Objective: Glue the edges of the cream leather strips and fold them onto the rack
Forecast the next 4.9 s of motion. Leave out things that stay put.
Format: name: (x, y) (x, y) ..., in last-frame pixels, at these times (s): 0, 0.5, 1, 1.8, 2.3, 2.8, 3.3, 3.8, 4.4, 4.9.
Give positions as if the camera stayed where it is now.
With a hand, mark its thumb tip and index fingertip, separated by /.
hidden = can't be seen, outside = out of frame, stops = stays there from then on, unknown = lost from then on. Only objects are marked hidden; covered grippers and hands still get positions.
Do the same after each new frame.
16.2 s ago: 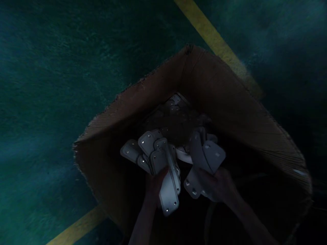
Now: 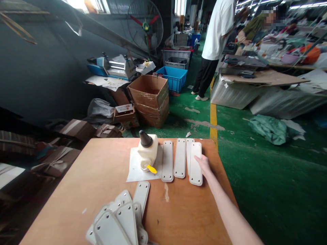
stack of cream leather strips: hidden hidden hidden outside (137, 238) (139, 238) outside outside outside outside
cream leather strip: (196, 163) (206, 159) stops
cream leather strip: hidden hidden hidden (152, 234) (217, 190) (216, 156) (217, 159) stops
cream leather strip: hidden hidden hidden hidden hidden hidden hidden hidden outside (224, 214)
cream leather strip: hidden hidden hidden hidden hidden hidden outside outside outside (239, 225)
right hand: (194, 155)/(197, 156) (204, 151)/(206, 153) (205, 153)/(208, 150) (152, 240)/(156, 236) (219, 202)/(218, 195) (215, 160)/(220, 158) (205, 188)/(204, 181) outside outside/(205, 239) (237, 229)/(243, 230)

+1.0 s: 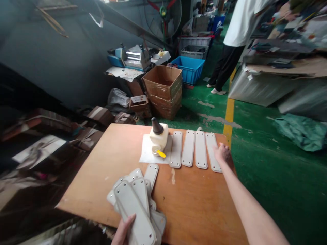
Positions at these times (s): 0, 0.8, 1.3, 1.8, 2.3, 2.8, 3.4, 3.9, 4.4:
stack of cream leather strips: hidden (145, 224) (146, 206) (148, 206) (164, 227) (169, 228) (167, 230) (167, 226) (167, 226)
cream leather strip: hidden (159, 205) (223, 181) (226, 151) (228, 154) stops
cream leather strip: hidden hidden hidden hidden hidden hidden (196, 226) (227, 205) (240, 217)
cream leather strip: hidden hidden hidden hidden (172, 230) (186, 225) (208, 236) (242, 217) (222, 221)
right hand: (215, 146)/(219, 144) (158, 209)/(162, 208) (224, 191)/(223, 186) (225, 155)/(231, 153) (210, 178)/(211, 172) (182, 236)/(187, 223) (206, 236)/(206, 220) (239, 219)/(246, 222) (222, 223)/(226, 222)

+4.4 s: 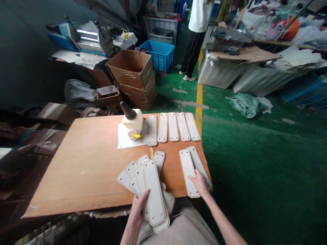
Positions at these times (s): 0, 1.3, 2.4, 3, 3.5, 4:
stack of cream leather strips: (148, 191) (147, 193) (128, 199) (127, 196) (127, 195) (123, 196)
cream leather strip: hidden hidden hidden (143, 199) (172, 178) (178, 174)
cream leather strip: (153, 192) (150, 197) (130, 203) (146, 183) (177, 169) (166, 177)
cream leather strip: (158, 163) (156, 167) (137, 176) stops
left hand: (150, 190)/(147, 186) (145, 195)/(145, 189) (126, 203)/(130, 193) (131, 198)/(131, 190) (128, 198)/(126, 193) (126, 199)/(124, 195)
right hand: (189, 174)/(192, 173) (160, 173)/(158, 175) (147, 183)/(154, 174) (142, 191)/(146, 181) (175, 175)/(180, 175) (167, 180)/(171, 180)

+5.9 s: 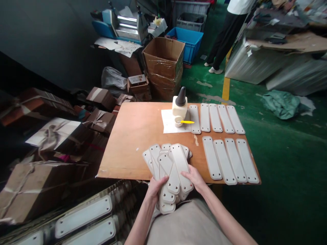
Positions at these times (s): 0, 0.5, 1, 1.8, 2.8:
stack of cream leather strips: (165, 174) (152, 172) (151, 172) (143, 170) (136, 171)
cream leather strip: (182, 167) (198, 159) stops
cream leather strip: (174, 177) (165, 165) (166, 167) (186, 159) (186, 160)
cream leather strip: hidden (155, 166) (156, 166) (158, 168) (173, 163)
left hand: (168, 177)/(165, 171) (155, 175)/(151, 171) (157, 177)/(153, 172) (147, 173)/(143, 169) (142, 172)/(139, 170)
right hand: (181, 172)/(180, 167) (199, 162)/(203, 158) (164, 171)/(169, 170) (180, 164)/(182, 157) (173, 171)/(170, 162)

